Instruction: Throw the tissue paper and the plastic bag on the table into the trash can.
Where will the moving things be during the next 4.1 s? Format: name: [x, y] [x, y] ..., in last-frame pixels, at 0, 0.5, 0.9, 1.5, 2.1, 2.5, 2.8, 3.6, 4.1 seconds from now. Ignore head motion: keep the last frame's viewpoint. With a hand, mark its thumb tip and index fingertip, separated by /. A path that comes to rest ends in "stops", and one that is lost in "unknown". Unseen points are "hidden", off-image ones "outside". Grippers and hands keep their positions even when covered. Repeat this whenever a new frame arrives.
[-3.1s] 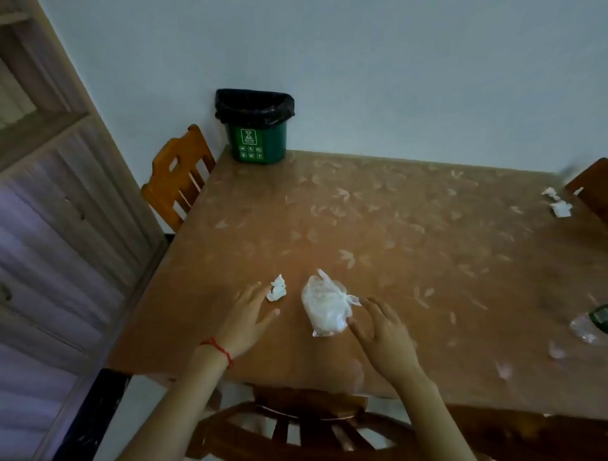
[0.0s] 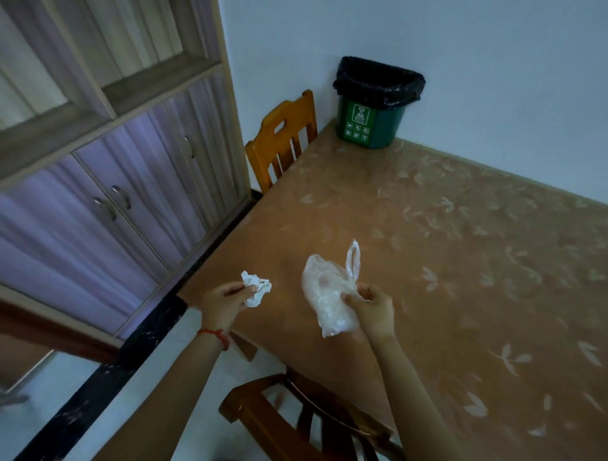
crumpled white tissue: [256, 288] [83, 336] outside outside outside [21, 228] [67, 207] [178, 128] [213, 101]
translucent white plastic bag: [331, 293] [171, 300] [15, 361] outside [25, 244] [69, 233] [106, 218] [207, 130] [234, 98]
left hand: [256, 287]/[252, 282] [79, 333]/[76, 325] outside outside outside [17, 225]/[24, 222] [67, 206]/[71, 200] [180, 128]/[179, 124] [213, 99]/[215, 99]
right hand: [344, 294]/[348, 290] [180, 299]/[186, 294] [12, 358]/[23, 346] outside [31, 241]/[27, 237] [73, 233]/[77, 230] [109, 219]/[118, 217] [211, 130]/[217, 129] [238, 101]/[243, 100]

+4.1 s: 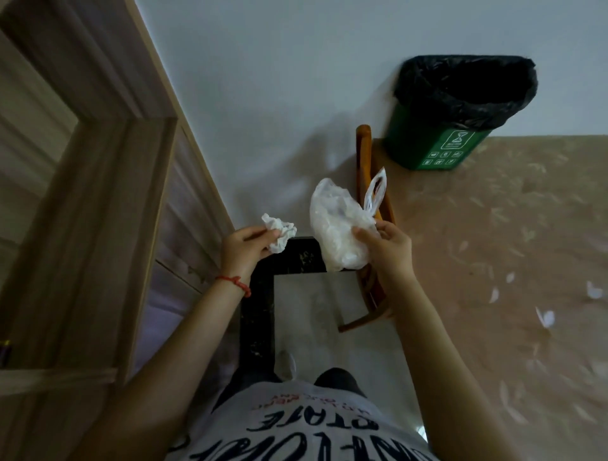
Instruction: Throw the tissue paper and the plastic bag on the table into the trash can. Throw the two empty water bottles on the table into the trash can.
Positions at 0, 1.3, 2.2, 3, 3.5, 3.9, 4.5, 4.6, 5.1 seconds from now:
crumpled white tissue: [279, 233] [366, 108] [410, 88] [420, 74] [467, 69] hidden hidden hidden hidden
translucent white plastic bag: [340, 224] [401, 123] [472, 75] hidden hidden hidden hidden hidden hidden
left hand: [279, 230]/[278, 226] [367, 107]/[369, 103] [411, 87]/[412, 84] [421, 73]/[424, 67] [469, 64]/[467, 70] [476, 57]/[476, 60] [473, 151]/[496, 138] [475, 162]/[502, 149] [466, 224]/[503, 229]
right hand: [354, 228]/[359, 222] [410, 128]/[418, 127] [474, 80]/[481, 87] [486, 65]/[496, 76] [496, 87]/[499, 94] [492, 104]/[495, 111] [484, 178]/[520, 185] [485, 191]/[522, 202] [453, 259]/[481, 293]

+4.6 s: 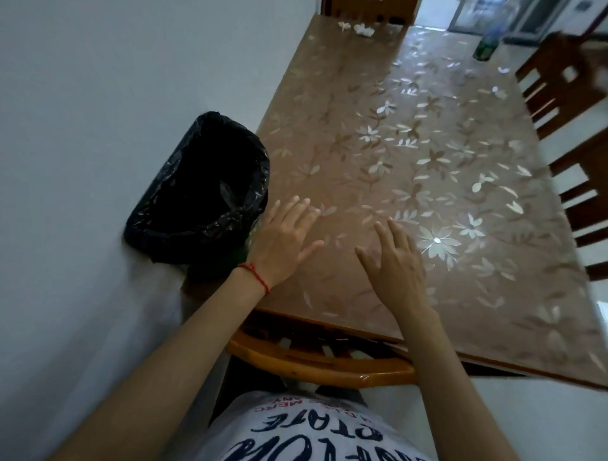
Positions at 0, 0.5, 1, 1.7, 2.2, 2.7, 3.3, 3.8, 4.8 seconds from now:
left hand: [320, 239]/[314, 206] [387, 287]/[398, 254] [518, 436]/[554, 409] outside outside outside outside outside outside
right hand: [357, 248]/[377, 223] [427, 325]/[466, 317] outside outside outside outside outside outside outside

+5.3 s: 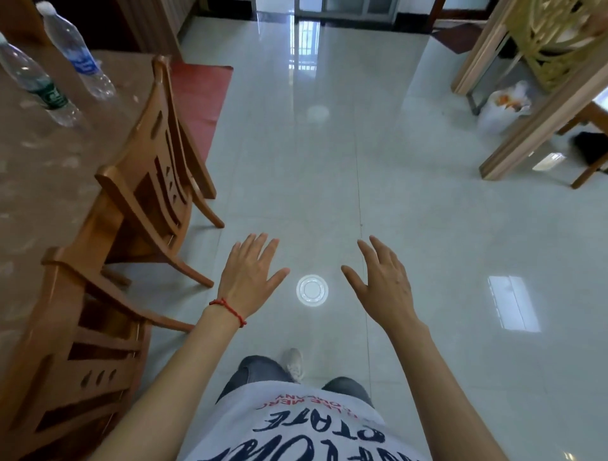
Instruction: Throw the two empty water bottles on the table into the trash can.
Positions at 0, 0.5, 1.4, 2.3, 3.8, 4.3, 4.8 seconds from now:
green-label water bottle: [46, 92] [46, 92] [46, 92] [46, 92] [46, 92] [56, 90] [66, 87]
left hand: [286, 267]/[272, 235] [285, 168]/[272, 148] [239, 63]/[226, 53] [187, 37]/[175, 61] [93, 112]/[99, 106] unknown
right hand: [345, 265]/[360, 239] [331, 154]/[342, 139] [269, 45]/[275, 36] [197, 26]/[185, 21] [96, 37]/[85, 31] unknown

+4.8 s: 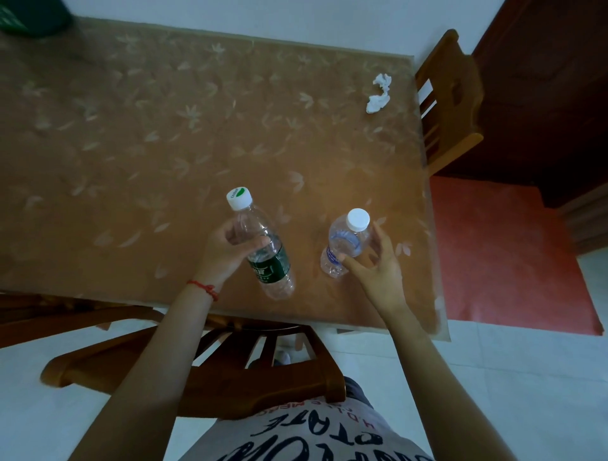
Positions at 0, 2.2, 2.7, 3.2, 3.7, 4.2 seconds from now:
green-label water bottle: [265, 254] outside outside outside outside outside
blue-label Aquafina bottle: [344, 247] hidden outside outside outside outside
left hand: [271, 243]/[267, 230] outside outside outside outside outside

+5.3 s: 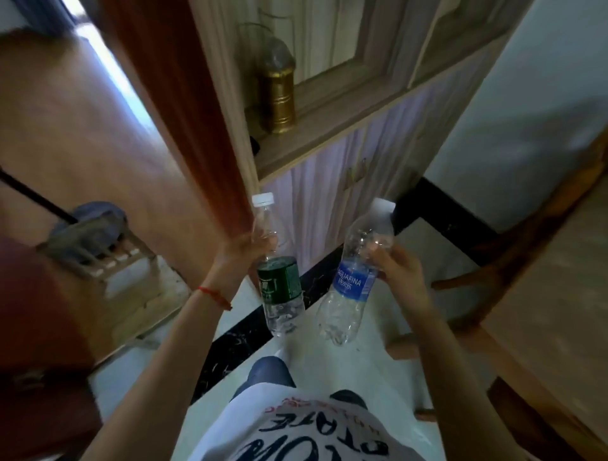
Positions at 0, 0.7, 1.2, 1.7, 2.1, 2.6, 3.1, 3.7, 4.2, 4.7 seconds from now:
green-label water bottle: [277, 273] [353, 229] [420, 180] [474, 130] [514, 86] [560, 72] outside outside outside outside
blue-label Aquafina bottle: [355, 276] [416, 278] [484, 208] [536, 151] [561, 109] outside outside outside outside outside
left hand: [275, 240]/[277, 241] [373, 204]/[370, 204] [437, 155]/[434, 159] [490, 109]/[488, 111] [530, 68]/[533, 71] [581, 51]/[574, 63] outside outside outside outside
right hand: [369, 245]/[364, 241] [448, 263]/[445, 263] [514, 189]/[504, 197] [567, 130]/[556, 142] [593, 94]/[586, 98] outside outside outside outside outside

